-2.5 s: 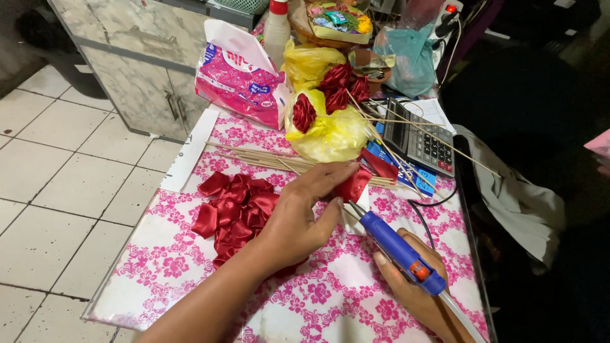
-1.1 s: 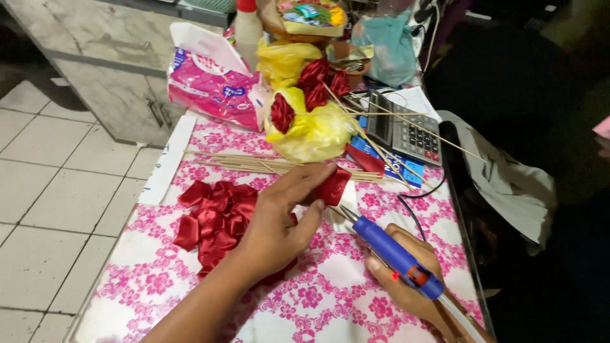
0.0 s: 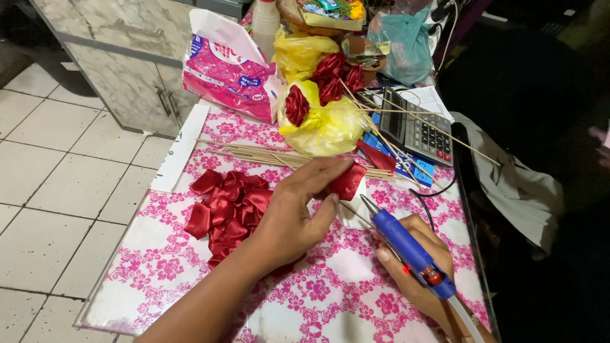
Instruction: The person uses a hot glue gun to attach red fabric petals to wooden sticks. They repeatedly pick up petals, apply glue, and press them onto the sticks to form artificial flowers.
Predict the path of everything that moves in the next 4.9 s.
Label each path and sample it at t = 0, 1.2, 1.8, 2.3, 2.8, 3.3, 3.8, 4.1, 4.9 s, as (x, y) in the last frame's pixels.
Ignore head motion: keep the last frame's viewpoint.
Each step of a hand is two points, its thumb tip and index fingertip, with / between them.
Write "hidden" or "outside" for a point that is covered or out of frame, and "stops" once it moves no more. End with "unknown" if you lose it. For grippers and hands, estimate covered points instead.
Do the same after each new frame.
blue hot glue gun: (412, 252) (400, 252) (405, 250) (410, 246) (416, 244) (417, 246) (417, 246) (441, 224) (500, 206)
red satin petal: (348, 181) (349, 181) (353, 184) (354, 191) (356, 195) (357, 195) (356, 195) (349, 187) (355, 255)
left hand: (332, 199)/(352, 159) (334, 200)/(353, 159) (336, 204)/(359, 163) (339, 209)/(362, 170) (341, 210)/(367, 174) (342, 211)/(365, 175) (340, 210)/(366, 174) (334, 202)/(354, 166) (333, 252)/(358, 230)
right hand: (378, 250)/(380, 239) (371, 247)/(378, 252) (375, 246)/(380, 243) (378, 243)/(383, 237) (383, 239)/(388, 235) (384, 242)/(397, 238) (383, 241)/(393, 230) (402, 232)/(404, 223) (455, 206)/(461, 205)

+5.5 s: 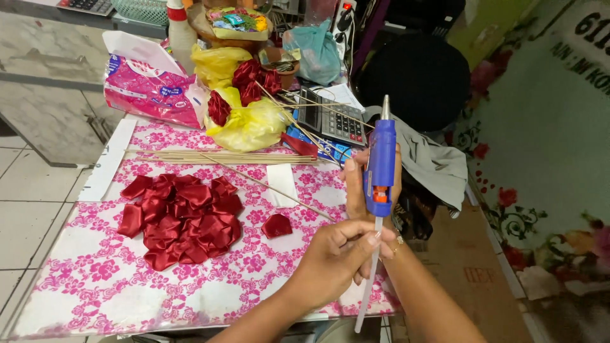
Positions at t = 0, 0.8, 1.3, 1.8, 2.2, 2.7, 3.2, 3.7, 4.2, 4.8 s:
blue hot glue gun: (382, 167) (393, 181) (389, 184) (388, 184) (388, 185) (389, 186) (384, 186) (385, 181) (383, 185) (369, 182)
left hand: (377, 233)/(394, 237) (385, 248)/(390, 257) (382, 253)/(397, 256) (386, 254)/(377, 261) (382, 249)/(387, 257) (378, 250)/(398, 255) (386, 256)/(371, 258) (374, 239)/(393, 250) (379, 253)/(382, 255) (360, 240)/(379, 247)
right hand: (349, 161)/(363, 158) (363, 171)/(412, 159) (361, 173)/(393, 161) (363, 173)/(382, 169) (364, 174)/(383, 170) (365, 174)/(389, 167) (363, 177)/(378, 188) (361, 174)/(377, 179) (361, 175)/(375, 185) (348, 176)/(367, 187)

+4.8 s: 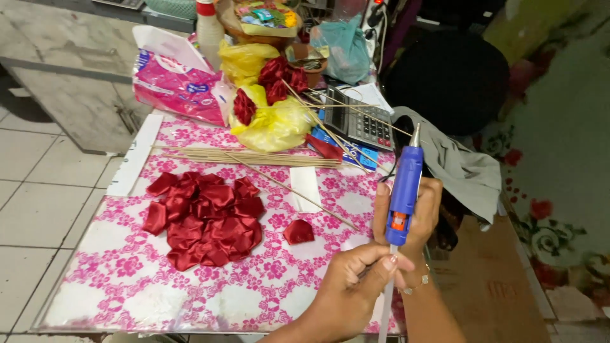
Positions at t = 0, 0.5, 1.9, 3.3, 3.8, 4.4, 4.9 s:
blue hot glue gun: (404, 193) (380, 187) (392, 195) (407, 182) (352, 212) (340, 210) (351, 206)
red satin petal: (298, 232) (298, 232) (298, 232) (311, 190) (282, 161) stops
left hand: (393, 257)/(412, 264) (369, 266)/(367, 257) (388, 261)/(404, 274) (301, 190)/(299, 190) (276, 160)/(282, 150) (274, 172)/(293, 146) (277, 174)/(295, 148)
right hand: (382, 185)/(402, 198) (368, 193)/(371, 191) (373, 192)/(393, 196) (376, 194)/(372, 194) (333, 226)/(340, 204) (320, 221)/(331, 220) (329, 218)/(335, 202)

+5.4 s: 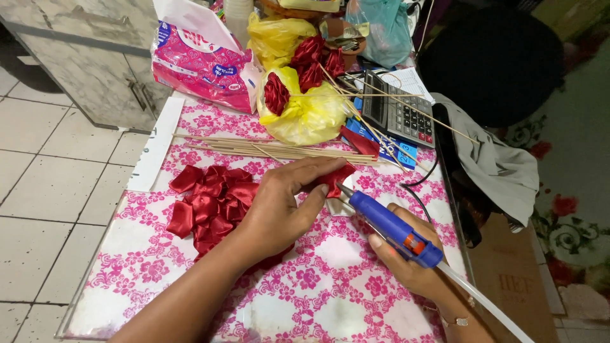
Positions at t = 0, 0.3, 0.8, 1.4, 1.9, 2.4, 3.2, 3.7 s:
blue hot glue gun: (393, 228) (393, 230) (373, 250) (375, 249) (372, 255) (370, 259) (380, 251) (385, 246)
red satin petal: (336, 178) (336, 178) (334, 185) (334, 186) (333, 184) (335, 184) (337, 188) (337, 191)
left hand: (323, 189)/(345, 160) (323, 188)/(344, 157) (322, 194)/(344, 169) (322, 196)/(345, 172) (320, 196)/(344, 169) (318, 196)/(344, 169) (323, 198)/(347, 175) (324, 201)/(349, 176)
right hand: (371, 237)/(373, 225) (369, 238)/(377, 229) (379, 237)/(387, 234) (384, 235)/(389, 232) (376, 242)/(383, 236) (375, 247)/(380, 240) (386, 238)/(390, 236) (392, 239)/(399, 237)

